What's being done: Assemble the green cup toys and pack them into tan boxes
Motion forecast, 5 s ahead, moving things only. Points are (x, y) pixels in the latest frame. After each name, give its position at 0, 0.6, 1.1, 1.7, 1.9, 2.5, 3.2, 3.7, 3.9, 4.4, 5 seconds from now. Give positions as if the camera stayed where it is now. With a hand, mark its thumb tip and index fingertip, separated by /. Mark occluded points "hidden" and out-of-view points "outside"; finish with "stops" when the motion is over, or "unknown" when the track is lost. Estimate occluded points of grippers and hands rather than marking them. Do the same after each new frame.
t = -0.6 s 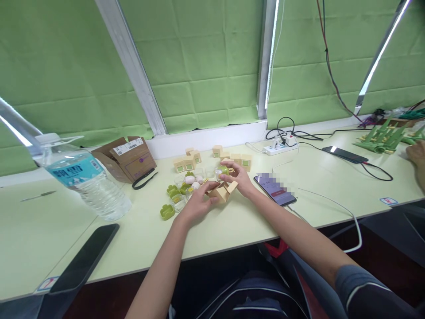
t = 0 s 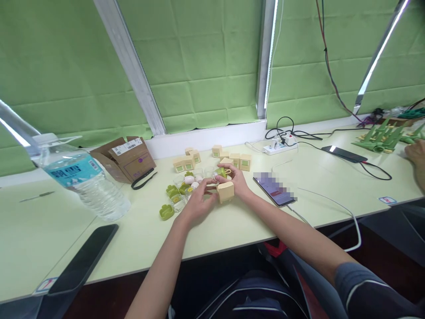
assembled green and clear cup toy: (223, 173) (224, 174) (225, 174) (229, 182) (229, 183) (230, 184) (230, 183) (218, 176) (216, 178) (220, 185) (219, 184)
right hand: (216, 178)/(218, 167) (216, 177)/(218, 167) (226, 169)/(219, 166) (227, 182)/(222, 182) (226, 183)/(223, 183) (228, 178)/(225, 178) (229, 176)/(226, 176) (222, 178)/(224, 169) (219, 183)/(225, 173) (223, 181)/(221, 175) (216, 194)/(213, 176)

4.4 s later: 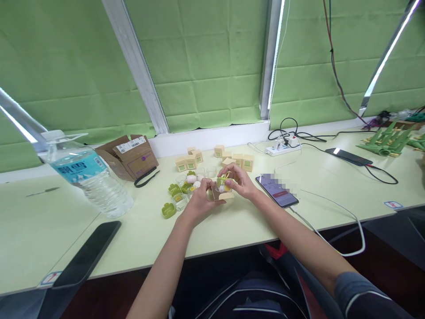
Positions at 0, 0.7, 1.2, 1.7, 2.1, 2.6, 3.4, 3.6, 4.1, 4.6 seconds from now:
small tan cardboard box: (224, 194) (220, 193) (221, 194) (219, 190) (215, 191) (216, 190) (220, 192) (222, 193) (226, 192) (226, 192)
left hand: (225, 201)/(213, 187) (222, 200)/(211, 187) (221, 198)/(210, 187) (222, 198)/(211, 185) (222, 196)/(212, 183) (222, 194)/(214, 186) (223, 196)/(217, 186) (222, 197)/(219, 184) (221, 195)/(222, 190) (219, 192)/(223, 188)
right hand: (226, 180)/(224, 175) (218, 194)/(216, 175) (216, 199)/(216, 186) (219, 183)/(214, 183) (218, 184)/(218, 180) (216, 186)/(216, 185) (220, 180)/(218, 172) (220, 180)/(215, 169) (225, 179)/(215, 175) (227, 184)/(213, 179)

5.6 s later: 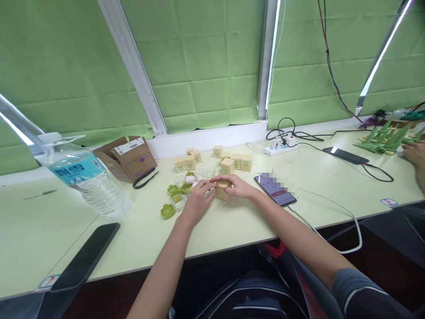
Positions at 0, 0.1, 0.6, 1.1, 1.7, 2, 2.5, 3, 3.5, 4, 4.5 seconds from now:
small tan cardboard box: (222, 191) (222, 192) (222, 192) (221, 192) (219, 194) (218, 194) (216, 189) (231, 174) (235, 170) stops
left hand: (215, 190)/(219, 188) (215, 190)/(219, 188) (217, 192)/(219, 189) (218, 193)/(219, 190) (219, 192)/(217, 183) (219, 193)/(219, 182) (215, 189)/(212, 181) (209, 187)/(211, 182) (208, 188)/(212, 186) (215, 194)/(217, 198) (213, 192)/(213, 199)
right hand: (226, 191)/(211, 183) (225, 188)/(211, 183) (224, 189)/(211, 185) (222, 187)/(212, 183) (221, 180)/(216, 180) (220, 181)/(215, 183) (217, 195)/(213, 180) (229, 176)/(232, 167) (237, 172)/(237, 160) (218, 183)/(213, 182) (216, 195)/(213, 198)

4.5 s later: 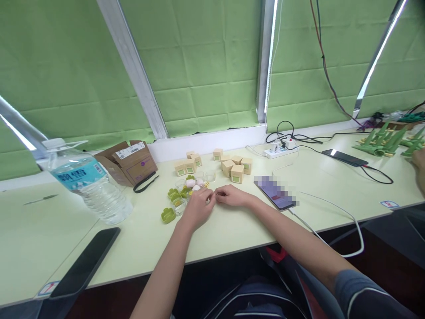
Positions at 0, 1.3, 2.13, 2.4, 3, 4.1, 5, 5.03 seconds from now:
green flower-shaped cup piece: (185, 192) (185, 192) (187, 195) (186, 196) (187, 192) hidden (204, 184) (204, 184)
left hand: (214, 195)/(214, 202) (187, 193)/(187, 193) (186, 194)/(189, 194) (188, 192)/(190, 191) (187, 183)/(191, 183) (201, 181)/(205, 180) (208, 188)/(208, 178) (208, 188)/(208, 178)
right hand: (217, 199)/(214, 201) (213, 192)/(209, 190) (211, 192)/(210, 192) (212, 192)/(211, 193) (210, 192)/(208, 192) (213, 191)/(210, 189) (215, 185)/(212, 183) (215, 184)/(213, 182)

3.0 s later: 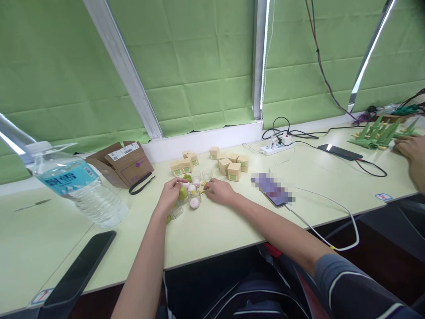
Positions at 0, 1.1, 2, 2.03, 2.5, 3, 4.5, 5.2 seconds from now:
green flower-shaped cup piece: (183, 192) hidden (199, 184) (199, 184) (200, 181) (200, 182) (203, 184) (205, 185)
left hand: (183, 184)/(187, 183) (197, 181)/(202, 180) (204, 188)/(204, 177) (204, 188)/(204, 177) (203, 187)/(201, 173) (204, 187)/(201, 176) (206, 189)/(205, 177) (207, 191)/(206, 180)
right hand: (206, 192)/(205, 191) (210, 190)/(207, 188) (212, 184)/(209, 182) (212, 183)/(209, 181) (208, 182)/(206, 180) (207, 184)/(204, 182) (208, 184)/(206, 183) (208, 186)/(207, 185)

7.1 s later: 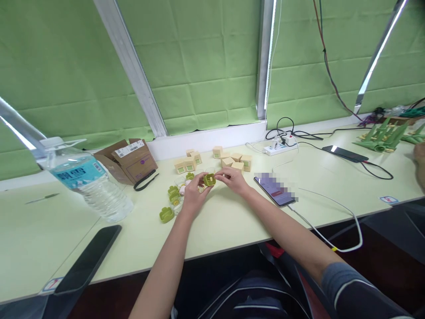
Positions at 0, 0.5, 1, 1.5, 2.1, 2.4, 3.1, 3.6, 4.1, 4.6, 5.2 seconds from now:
green flower-shaped cup piece: (209, 180) (211, 181) (214, 180) (213, 182) (214, 182) (215, 181) (215, 183) (215, 181) (213, 184) (203, 180) (195, 177)
left hand: (212, 185)/(208, 175) (214, 187)/(211, 176) (206, 183)/(208, 173) (209, 183)/(212, 183) (209, 185)/(211, 187) (206, 185)/(208, 188) (204, 186)/(205, 188) (205, 183)/(206, 185) (218, 191)/(214, 177) (210, 184)/(204, 173) (203, 179)/(194, 172)
right hand: (214, 176)/(214, 177) (213, 179)/(214, 186) (216, 176)/(218, 184) (214, 177)/(215, 185) (213, 178)/(215, 186) (214, 177)/(215, 185) (214, 179)/(214, 185) (214, 178)/(217, 186) (214, 180)/(220, 189) (211, 181)/(214, 192) (206, 202)/(198, 198)

